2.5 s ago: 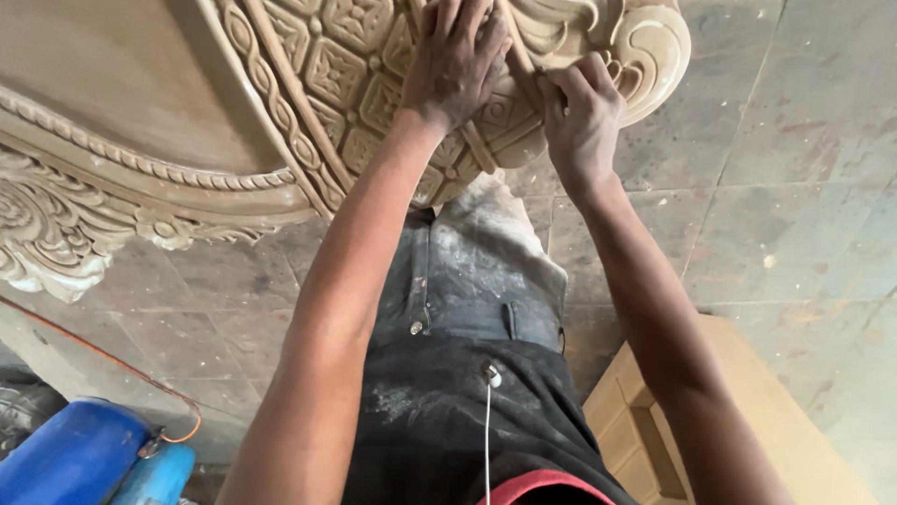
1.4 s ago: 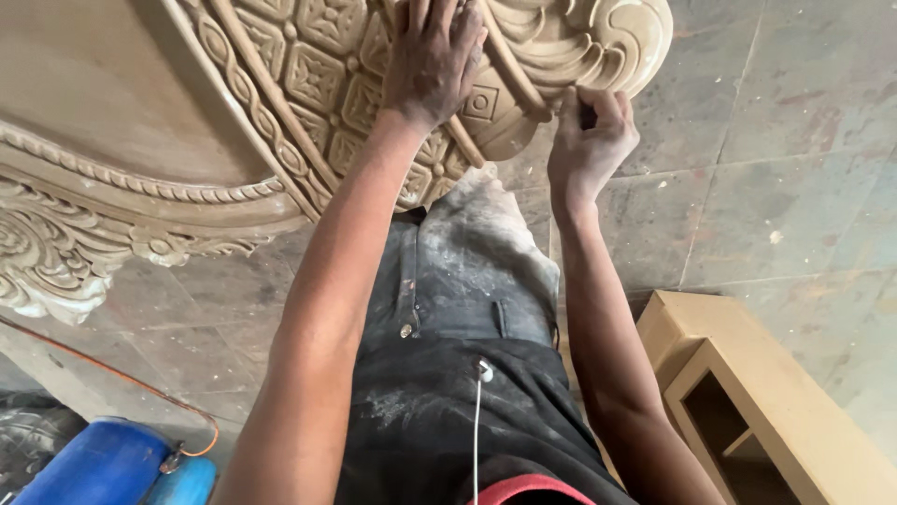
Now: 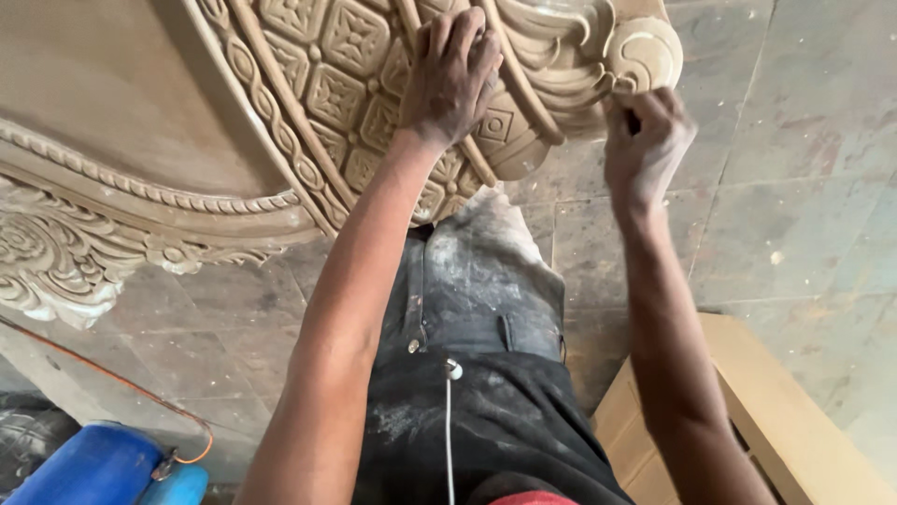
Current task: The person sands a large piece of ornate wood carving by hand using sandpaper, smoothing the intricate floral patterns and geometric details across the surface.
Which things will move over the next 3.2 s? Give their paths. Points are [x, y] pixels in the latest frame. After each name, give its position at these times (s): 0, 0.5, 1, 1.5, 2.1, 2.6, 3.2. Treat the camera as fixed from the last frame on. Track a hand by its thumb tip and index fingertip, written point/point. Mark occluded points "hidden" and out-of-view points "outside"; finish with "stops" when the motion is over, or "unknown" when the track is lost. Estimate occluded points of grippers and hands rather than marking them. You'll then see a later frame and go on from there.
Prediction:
small folded gray sandpaper: [617, 95] [613, 58] [610, 114] [642, 91] [629, 67] [641, 59] [571, 62]
left hand: [500, 55]/[492, 27] [497, 55]/[491, 28] [497, 55]/[491, 31] [496, 59]/[496, 28] [497, 59]/[499, 24] [498, 59]/[498, 25] [506, 41]/outside
right hand: [615, 85]/[621, 87] [619, 79]/[623, 69] [624, 106]/[624, 102] [642, 89]/[647, 88] [631, 74]/[634, 70] [645, 66]/[647, 59] [572, 71]/[584, 57]

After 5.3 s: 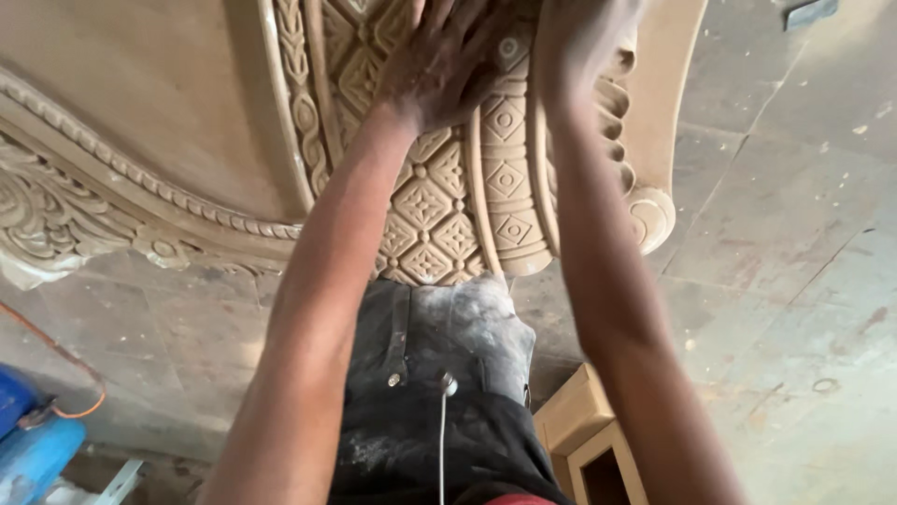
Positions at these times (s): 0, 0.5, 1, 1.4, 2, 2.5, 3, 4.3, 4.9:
small folded gray sandpaper: hidden hidden hidden hidden [576, 216] [562, 322] [520, 302] [493, 285] [547, 264]
left hand: [497, 65]/outside [491, 62]/outside [492, 54]/outside [481, 45]/outside unknown
right hand: outside outside outside outside [577, 214]/[576, 218] [559, 325]/[564, 322] [506, 306]/[522, 286] [505, 292]/[508, 274] [556, 281]/[555, 258]

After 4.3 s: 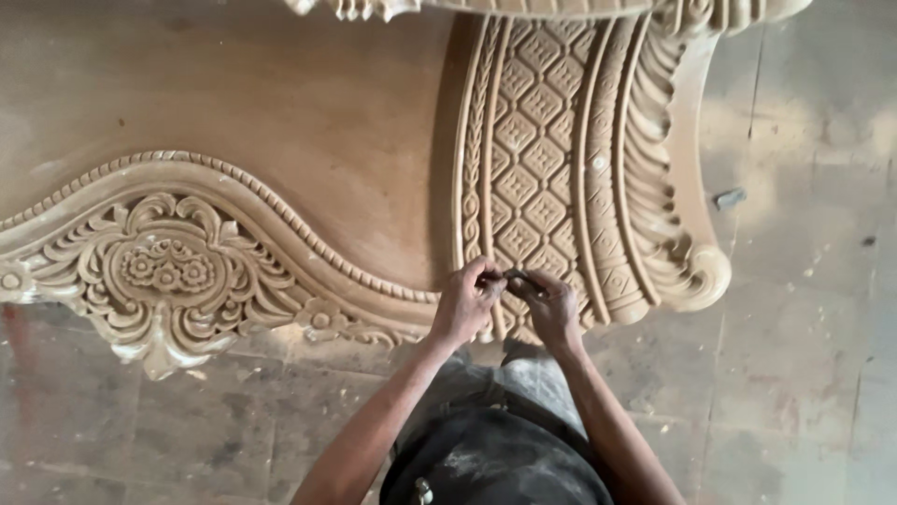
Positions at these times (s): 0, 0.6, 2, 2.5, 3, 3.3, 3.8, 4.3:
small folded gray sandpaper: [505, 276] [543, 252] [279, 371] [266, 365] [269, 337] [277, 346] [223, 342] [126, 305]
left hand: [504, 283]/[499, 273] [531, 264]/[527, 262] [295, 374]/[293, 376] [272, 370]/[274, 366] [262, 335]/[270, 332] [276, 343]/[287, 339] [198, 340]/[213, 335] [103, 303]/[127, 305]
right hand: [514, 286]/[514, 275] [553, 263]/[548, 249] [285, 376]/[257, 372] [273, 368]/[254, 368] [289, 327]/[281, 322] [290, 345]/[283, 340] [234, 341]/[226, 325] [136, 302]/[133, 295]

